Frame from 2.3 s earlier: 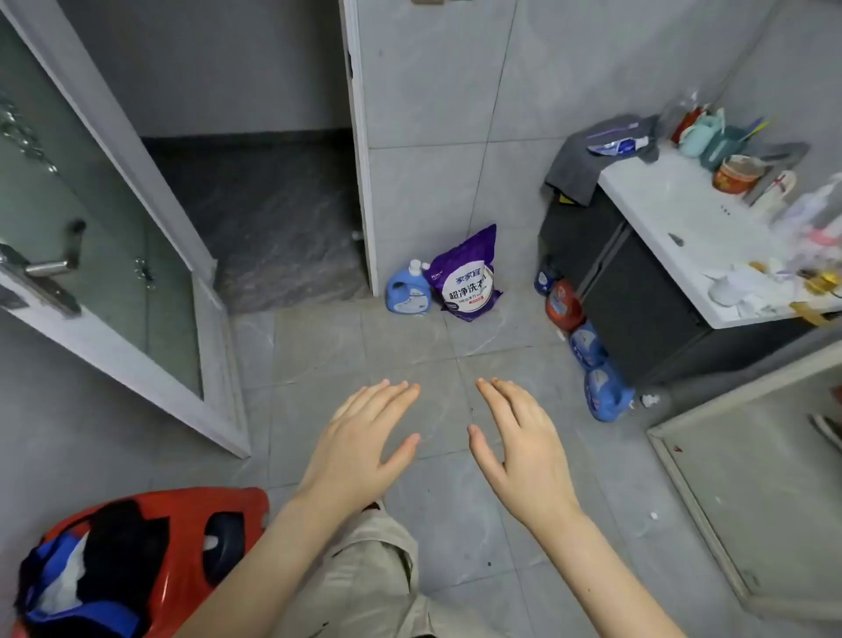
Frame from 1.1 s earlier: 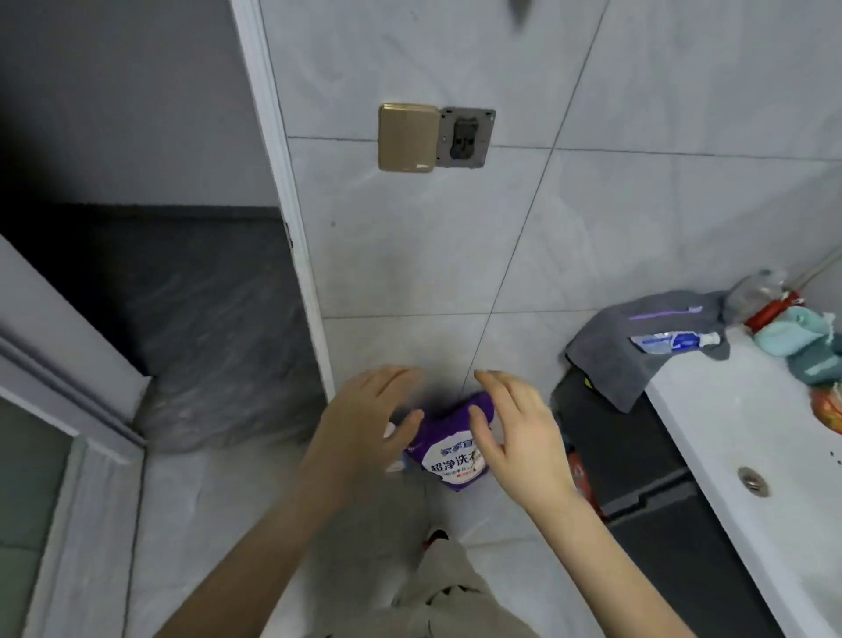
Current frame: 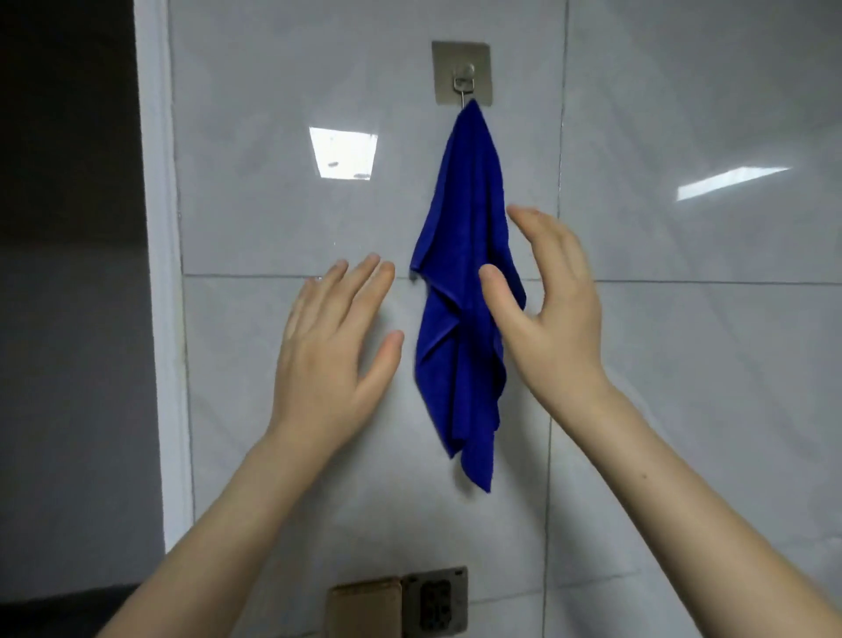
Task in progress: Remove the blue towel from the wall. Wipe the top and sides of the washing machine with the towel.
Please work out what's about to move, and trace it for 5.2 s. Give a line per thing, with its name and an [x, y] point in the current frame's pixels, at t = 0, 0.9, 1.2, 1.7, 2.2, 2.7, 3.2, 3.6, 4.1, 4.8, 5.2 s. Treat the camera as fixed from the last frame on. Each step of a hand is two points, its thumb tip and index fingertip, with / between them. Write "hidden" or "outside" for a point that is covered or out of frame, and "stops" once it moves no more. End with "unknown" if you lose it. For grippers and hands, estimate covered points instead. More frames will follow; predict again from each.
blue towel: [463, 296] [458, 306] [463, 268] [503, 317] [534, 572] outside hidden hidden hidden hidden hidden
left hand: [390, 330]/[382, 266] [374, 260]/[370, 208] [374, 259]/[373, 209] [374, 259]/[372, 209] [350, 353]/[360, 305] outside/[395, 624] unknown
right hand: [492, 266]/[510, 213] [451, 211]/[478, 150] [470, 154]/[485, 123] [477, 193]/[491, 147] [511, 437]/[510, 382] outside unknown

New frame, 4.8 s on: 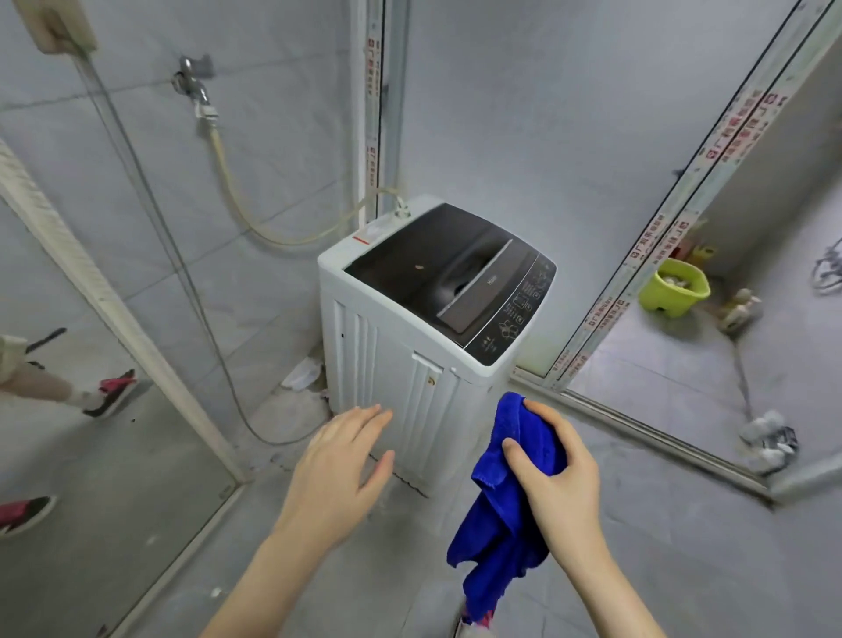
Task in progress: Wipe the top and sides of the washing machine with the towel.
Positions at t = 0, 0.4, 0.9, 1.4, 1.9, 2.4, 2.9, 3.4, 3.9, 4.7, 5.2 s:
blue towel: [504, 506] [580, 320] [519, 242] [454, 198] [444, 244] [430, 247] [460, 248] [465, 250] [456, 250] [467, 242] [476, 240]
left hand: [388, 453]/[389, 415] [488, 332]/[478, 312] [454, 266]/[438, 258] [426, 262]/[399, 247] [429, 273]/[403, 268] [423, 278]/[401, 269] stops
right hand: [506, 444]/[520, 405] [567, 297]/[576, 264] [511, 219]/[510, 196] [445, 196]/[433, 176] [439, 249]/[419, 232] [411, 232]/[397, 225] [445, 241]/[428, 234] [450, 241]/[434, 235] [432, 238]/[418, 230] [444, 226]/[431, 217] [460, 216]/[453, 208]

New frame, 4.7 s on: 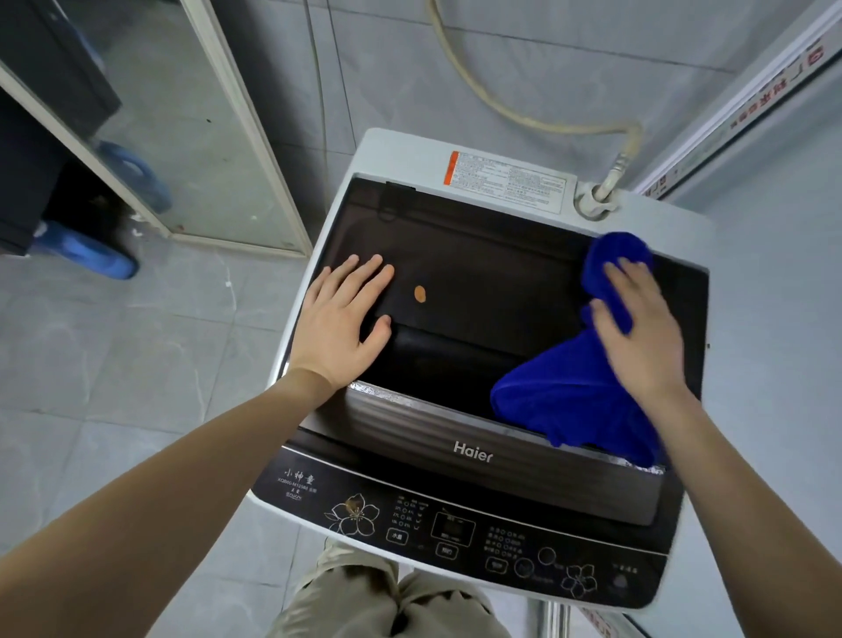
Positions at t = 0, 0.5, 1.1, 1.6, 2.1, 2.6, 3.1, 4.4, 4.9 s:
blue towel: [589, 368] [622, 386] [495, 367] [481, 349] [466, 343] [462, 336] [460, 336] [520, 361] [456, 359]
left hand: [383, 311]/[387, 266] [382, 311]/[387, 266] [383, 313]/[388, 267] [384, 313]/[387, 266] [384, 314]/[387, 265] [383, 314]/[387, 266] [382, 315]/[386, 267] [349, 329]/[342, 278] [330, 342]/[315, 288]
right hand: [596, 301]/[609, 264] [656, 324]/[687, 300] [470, 343]/[471, 295] [456, 300]/[462, 252] [435, 289]/[435, 245] [428, 269]/[431, 225] [430, 267]/[437, 222] [516, 319]/[517, 274] [445, 338]/[431, 290]

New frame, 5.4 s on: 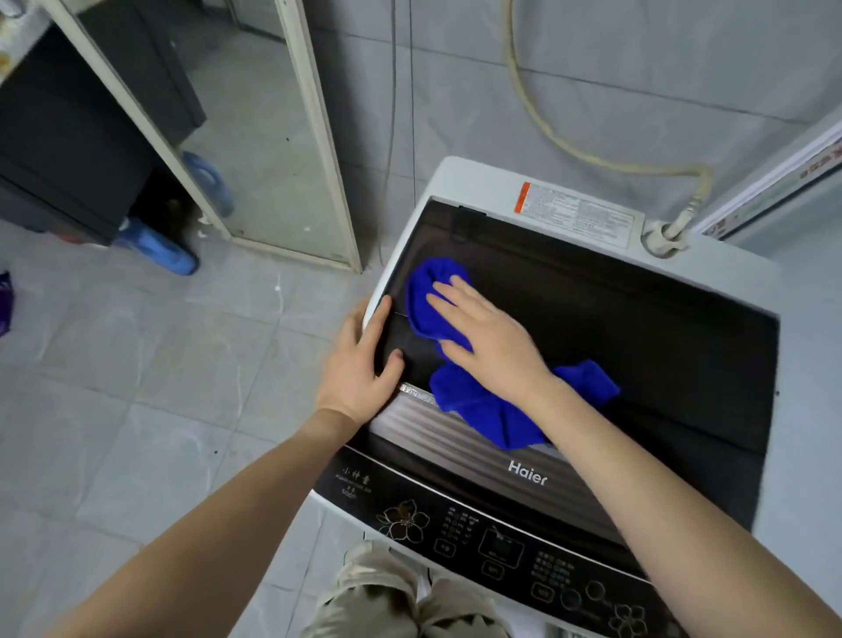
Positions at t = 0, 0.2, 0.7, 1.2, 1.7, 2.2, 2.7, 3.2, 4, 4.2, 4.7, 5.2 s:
blue towel: [474, 371] [527, 335] [536, 320] [562, 306] [472, 361] [457, 379] [565, 414] [487, 428] [611, 527] [616, 530] [599, 575] [530, 566]
left hand: [398, 350]/[385, 296] [398, 348]/[386, 295] [398, 347]/[386, 294] [397, 349]/[386, 294] [395, 351]/[384, 297] [347, 438]/[335, 383] [344, 440]/[331, 384] [344, 464]/[337, 384] [365, 463]/[356, 377] [358, 467]/[354, 388] [348, 486]/[345, 395] [333, 485]/[344, 404]
right hand: [445, 337]/[434, 291] [506, 256]/[515, 224] [515, 224]/[523, 193] [584, 226]/[598, 199] [464, 323]/[459, 282] [411, 361]/[391, 324] [576, 367]/[557, 366] [388, 427]/[404, 380] [512, 492]/[522, 443] [524, 523]/[530, 469] [498, 558]/[504, 502] [458, 525]/[485, 483]

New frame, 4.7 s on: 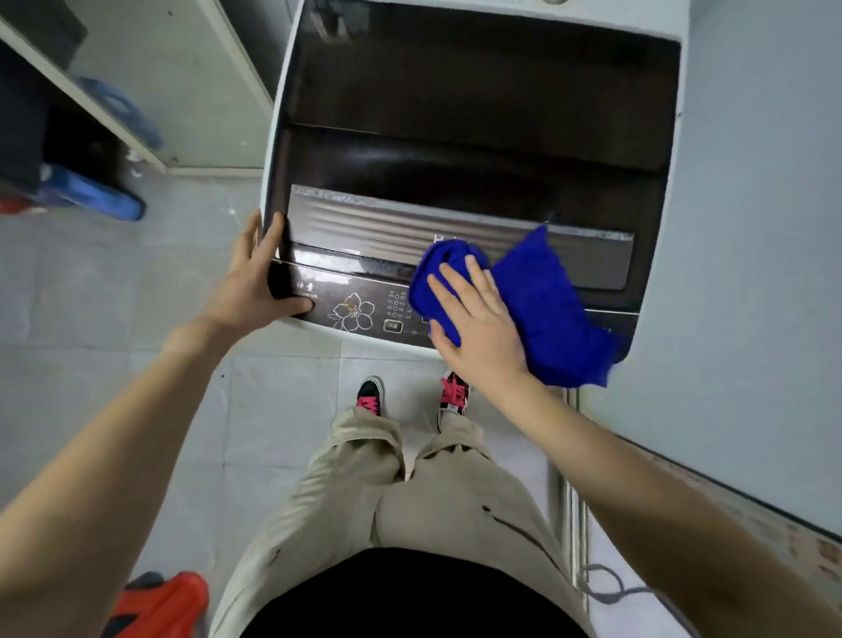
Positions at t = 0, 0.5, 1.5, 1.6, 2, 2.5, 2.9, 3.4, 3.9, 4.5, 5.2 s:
blue towel: [524, 309] [461, 312] [479, 329] [547, 329] [580, 336] [582, 329] [600, 320] [437, 315] [361, 229] [360, 160] [361, 125]
left hand: [302, 306]/[274, 222] [285, 303]/[272, 227] [291, 322]/[274, 264] [302, 319]/[278, 264] [414, 325]/[400, 266] [428, 329]/[413, 266] [419, 336]/[411, 269] [310, 312]/[286, 256] [276, 300]/[263, 219] [273, 263]/[257, 189] [280, 244]/[252, 173]
right hand: [436, 317]/[436, 277] [395, 298]/[415, 261] [441, 334]/[457, 296] [513, 325]/[537, 293] [541, 320]/[553, 284] [542, 317]/[549, 278] [556, 315]/[569, 278] [369, 311]/[372, 270] [302, 181]/[310, 140] [307, 88]/[314, 59] [295, 54]/[296, 25]

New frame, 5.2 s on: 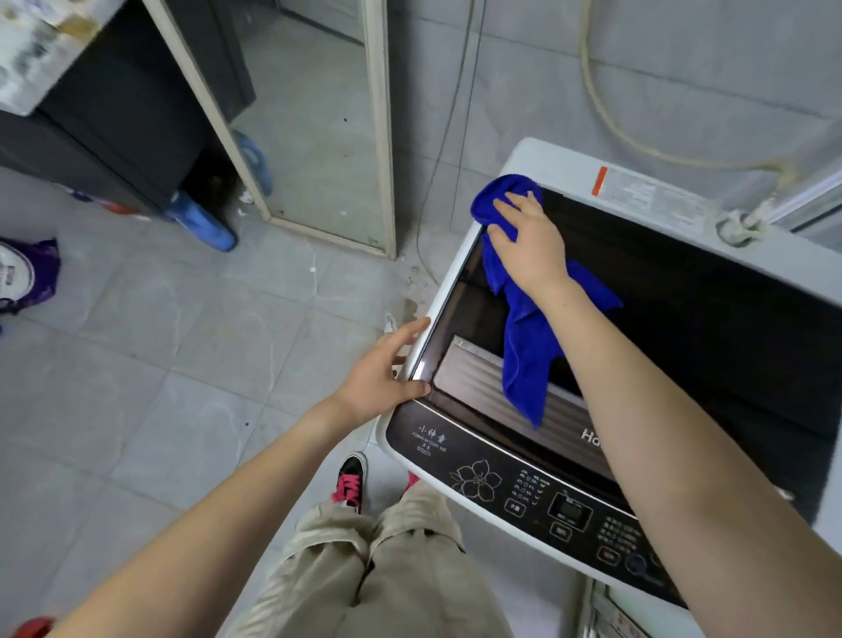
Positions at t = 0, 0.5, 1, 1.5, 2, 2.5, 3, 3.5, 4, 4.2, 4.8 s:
blue towel: [529, 296] [524, 319] [507, 278] [483, 271] [478, 246] [485, 234] [475, 242] [447, 241] [459, 211] [468, 216] [466, 204]
left hand: [425, 386]/[428, 321] [426, 387]/[426, 323] [424, 253]/[441, 230] [515, 263]/[517, 213] [483, 189]/[485, 180] [488, 189]/[496, 176] [484, 194]/[482, 188] [456, 219]/[447, 203] [478, 213]/[470, 180] [476, 202]/[478, 186] [485, 188]/[496, 172]
right hand: [493, 227]/[498, 201] [472, 270]/[469, 243] [493, 218]/[511, 209] [553, 251]/[564, 224] [531, 186]/[543, 158] [513, 157]/[519, 139] [516, 156]/[520, 142] [483, 209]/[508, 181] [487, 206]/[505, 181] [494, 201]/[505, 180] [472, 246]/[511, 233]

